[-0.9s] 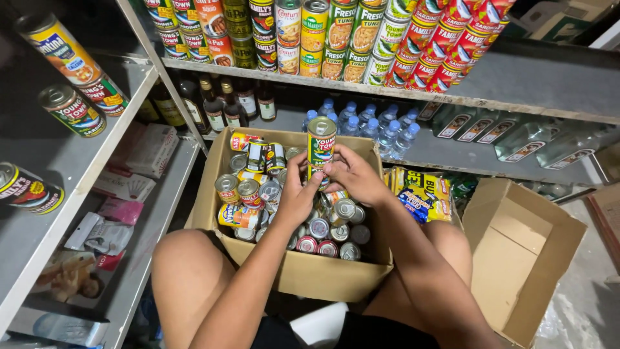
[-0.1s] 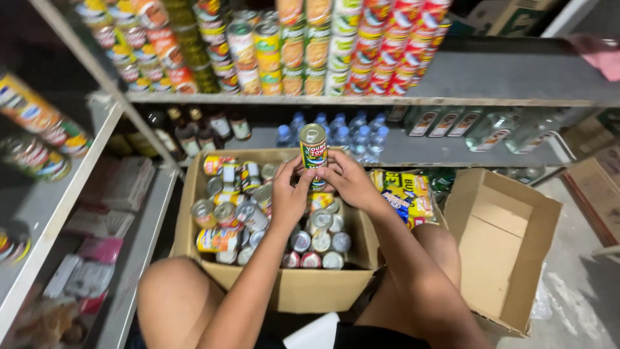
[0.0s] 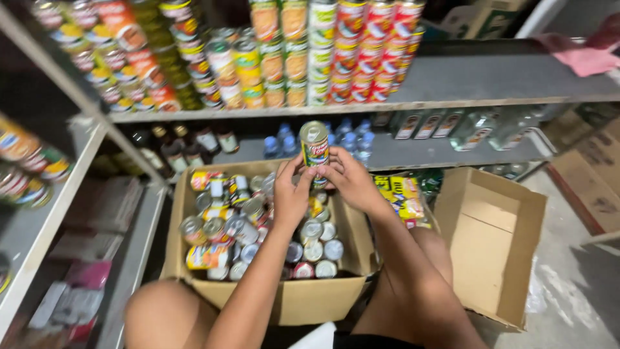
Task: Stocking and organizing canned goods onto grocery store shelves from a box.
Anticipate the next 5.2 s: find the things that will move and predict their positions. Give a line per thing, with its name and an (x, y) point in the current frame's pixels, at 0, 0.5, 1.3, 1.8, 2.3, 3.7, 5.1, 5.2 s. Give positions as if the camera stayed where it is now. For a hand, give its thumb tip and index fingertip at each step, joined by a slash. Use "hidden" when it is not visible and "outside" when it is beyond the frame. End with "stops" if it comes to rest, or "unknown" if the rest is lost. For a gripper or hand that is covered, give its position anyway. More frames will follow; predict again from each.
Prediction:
stack of green Young's Town sardine cans: (315, 152) (435, 65) (411, 67) (411, 66) (412, 64) (407, 71) stops
left hand: (313, 169)/(306, 151) (423, 89)/(418, 67) (409, 116)/(397, 86) (408, 121)/(397, 89) (408, 123)/(397, 89) (247, 194)/(253, 181) (194, 204)/(198, 191) (191, 217)/(189, 201)
right hand: (322, 168)/(319, 153) (433, 82)/(434, 69) (411, 75)/(416, 66) (411, 74)/(418, 63) (411, 75)/(418, 64) (291, 172)/(290, 166) (268, 199)/(262, 164) (264, 198)/(255, 160)

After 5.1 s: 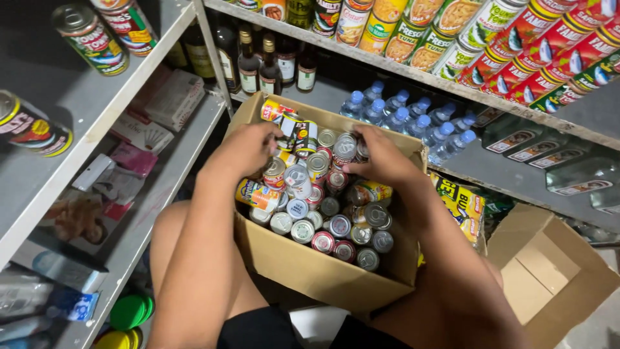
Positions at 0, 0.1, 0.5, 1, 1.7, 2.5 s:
left hand: (271, 147)/(279, 134) (264, 159)/(267, 141) (262, 182)/(257, 152) (323, 182)/(329, 156) (362, 189)/(364, 173) (357, 181)/(366, 165)
right hand: (345, 171)/(353, 130) (344, 169)/(352, 125) (300, 194)/(293, 168) (375, 170)/(375, 161) (388, 189)/(389, 176) (378, 175)/(373, 164)

